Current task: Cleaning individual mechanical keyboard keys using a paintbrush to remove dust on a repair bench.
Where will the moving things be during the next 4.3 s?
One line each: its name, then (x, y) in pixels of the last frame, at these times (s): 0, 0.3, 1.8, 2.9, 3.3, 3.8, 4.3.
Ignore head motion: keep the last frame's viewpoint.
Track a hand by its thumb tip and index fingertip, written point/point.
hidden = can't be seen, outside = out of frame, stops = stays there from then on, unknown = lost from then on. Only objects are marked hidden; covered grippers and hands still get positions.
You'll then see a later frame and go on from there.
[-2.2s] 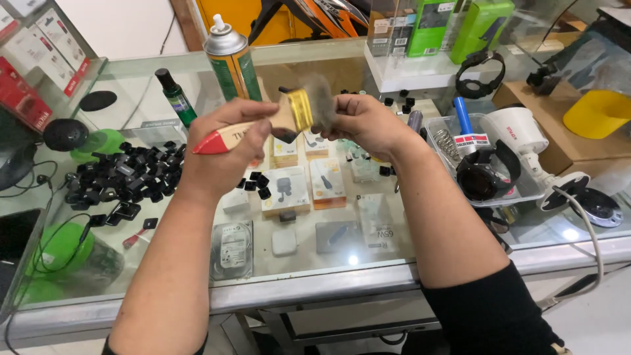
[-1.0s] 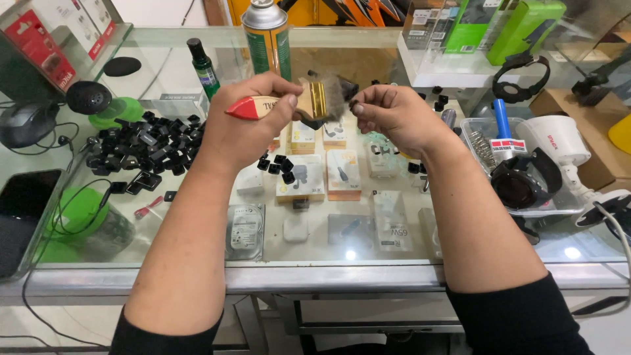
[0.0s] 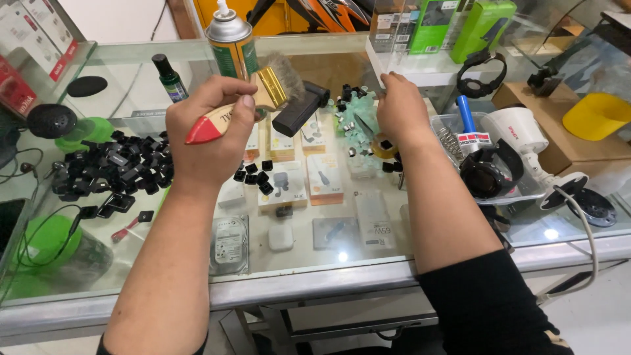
wooden paintbrush with red tip: (248, 101) (256, 104) (281, 108) (271, 106) (270, 97) stops
left hand: (242, 96)/(254, 91) (252, 98)/(261, 96) (280, 107)/(290, 103) (267, 95)/(281, 95) (262, 87)/(278, 83) (259, 88)/(274, 88) (265, 90)/(280, 92)
right hand: (380, 95)/(379, 81) (387, 111)/(381, 107) (325, 100)/(331, 61) (333, 91)/(319, 91) (329, 93)/(319, 83) (330, 94)/(338, 66) (330, 101)/(340, 56)

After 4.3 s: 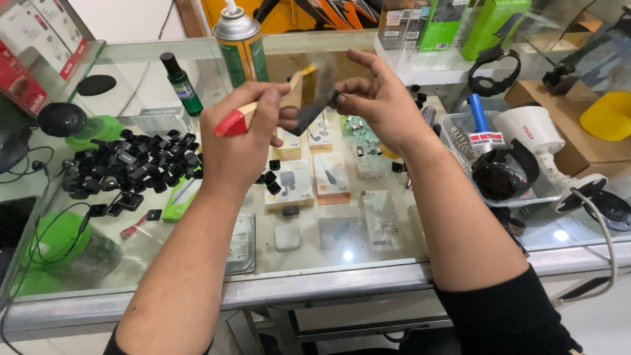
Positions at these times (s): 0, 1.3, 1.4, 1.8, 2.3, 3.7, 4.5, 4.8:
wooden paintbrush with red tip: (281, 100) (263, 91) (264, 91) (263, 90) (277, 100) (294, 111) (275, 100) (288, 118)
black keycap: (334, 99) (313, 135) (294, 158) hidden hidden hidden hidden hidden
black keycap: hidden hidden hidden hidden hidden (349, 97) (338, 112) (337, 111)
left hand: (274, 90)/(289, 92) (263, 92)/(273, 90) (261, 90)/(273, 87) (260, 85)/(274, 87) (280, 96)/(292, 98) (288, 102)/(301, 102) (263, 91)/(281, 88) (282, 109)/(299, 109)
right hand: (338, 100)/(349, 54) (315, 139)/(311, 128) (296, 163)/(292, 156) (323, 120)/(310, 116) (408, 113)/(408, 114) (349, 95)/(337, 92) (345, 109)/(331, 109) (337, 112)/(327, 112)

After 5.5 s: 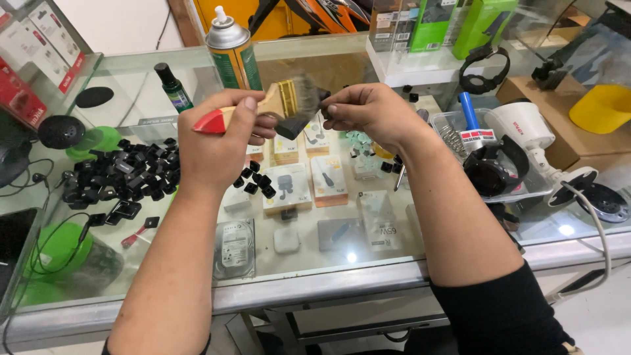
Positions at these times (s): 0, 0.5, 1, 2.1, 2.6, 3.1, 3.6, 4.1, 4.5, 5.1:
wooden paintbrush with red tip: (261, 106) (269, 111) (258, 108) (241, 97) (238, 96) (253, 95) (263, 104) (260, 107) (271, 123) (254, 109)
black keycap: (326, 112) (326, 115) (327, 110) (288, 159) hidden hidden hidden hidden hidden hidden
black keycap: hidden hidden hidden hidden hidden hidden (324, 109) (319, 117) (325, 113) (315, 121)
left hand: (251, 99)/(266, 98) (266, 105)/(276, 102) (250, 102)/(264, 101) (230, 91)/(246, 87) (228, 96)/(241, 87) (249, 97)/(254, 82) (262, 98)/(267, 87) (255, 100)/(267, 98) (263, 108)/(280, 116) (242, 97)/(262, 101)
right hand: (330, 112)/(323, 106) (334, 119)/(325, 107) (329, 118)/(332, 74) (289, 167)/(285, 162) (386, 91)/(389, 81) (379, 89)/(388, 73) (329, 119)/(325, 104) (317, 129)/(323, 110) (326, 126)/(327, 105) (315, 131)/(319, 110)

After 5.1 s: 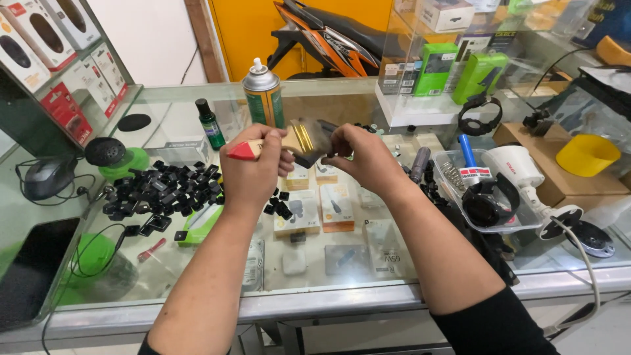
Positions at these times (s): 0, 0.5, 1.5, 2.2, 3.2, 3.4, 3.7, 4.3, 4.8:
wooden paintbrush with red tip: (281, 144) (284, 144) (284, 142) (277, 142) (281, 142) (285, 144) (294, 149) (291, 134) (306, 148)
black keycap: (329, 155) (333, 152) (346, 141) (343, 140) hidden hidden hidden hidden hidden
left hand: (273, 134)/(288, 137) (277, 134)/(291, 133) (281, 138)/(290, 132) (272, 132)/(286, 131) (279, 137)/(286, 131) (285, 139)/(293, 134) (294, 144)/(300, 138) (301, 141)/(298, 131) (312, 151)/(314, 135)
right hand: (329, 164)/(334, 146) (328, 162)/(333, 144) (341, 144)/(345, 140) (339, 150)/(342, 137) (355, 160)/(349, 155) (418, 201)/(416, 196) (424, 209)/(432, 205) (362, 139)/(352, 129) (366, 146)/(357, 140)

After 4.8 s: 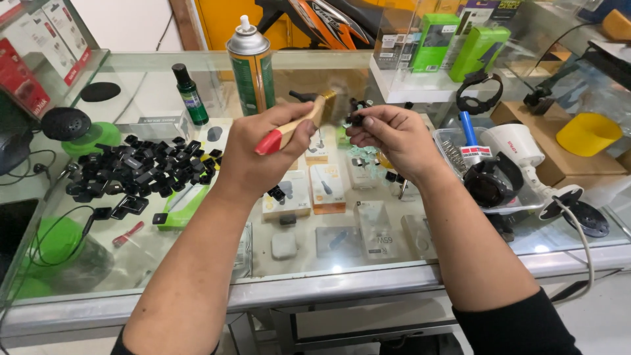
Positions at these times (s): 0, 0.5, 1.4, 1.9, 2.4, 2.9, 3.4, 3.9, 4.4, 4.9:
wooden paintbrush with red tip: (304, 118) (297, 126) (288, 110) (284, 111) (286, 116) (287, 122) (296, 125) (292, 122) (283, 93) (304, 119)
black keycap: (356, 119) (354, 123) (350, 130) (345, 132) (345, 133) (348, 130) (353, 129) (350, 129) (351, 130) (356, 129)
left hand: (311, 123)/(313, 105) (291, 116)/(305, 115) (282, 101)/(291, 100) (282, 103)/(290, 102) (287, 111)/(293, 109) (285, 110)/(296, 115) (295, 117)/(306, 117) (290, 117)/(298, 117) (288, 102)/(279, 87) (309, 119)/(309, 112)
right hand: (366, 121)/(356, 114) (354, 120)/(346, 107) (353, 132)/(339, 125) (348, 134)/(335, 126) (349, 135)/(337, 128) (353, 132)/(341, 120) (352, 138)/(345, 120) (358, 129)/(347, 127) (352, 142)/(344, 121) (359, 127)/(346, 118)

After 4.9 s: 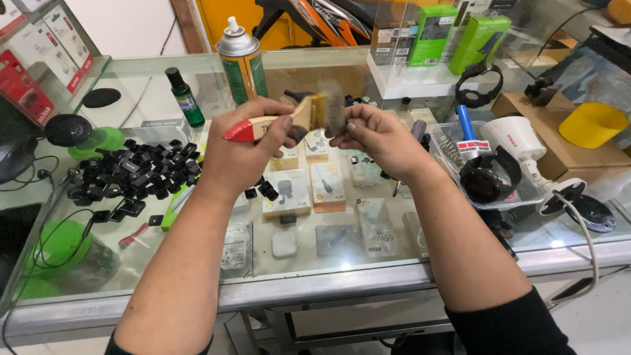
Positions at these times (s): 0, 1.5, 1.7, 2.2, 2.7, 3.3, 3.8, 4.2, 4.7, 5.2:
wooden paintbrush with red tip: (288, 120) (242, 109) (248, 111) (257, 114) (294, 132) (278, 125) (279, 124) (269, 110) (283, 115) (290, 118)
black keycap: (342, 128) (269, 168) (269, 168) (269, 168) hidden hidden hidden hidden hidden hidden
left hand: (293, 119)/(294, 113) (228, 94)/(242, 102) (239, 96)/(251, 104) (254, 99)/(264, 103) (291, 116)/(304, 123) (272, 107)/(290, 114) (273, 107)/(289, 114) (256, 92)/(277, 97) (287, 115)/(297, 113) (291, 119)/(301, 119)
right hand: (349, 126)/(336, 116) (365, 140)/(339, 134) (387, 164)/(389, 159) (380, 158)/(377, 159) (345, 127)/(332, 121) (345, 129)/(335, 121) (344, 130)/(335, 122) (349, 135)/(345, 121) (343, 143)/(340, 125) (341, 149)/(341, 129)

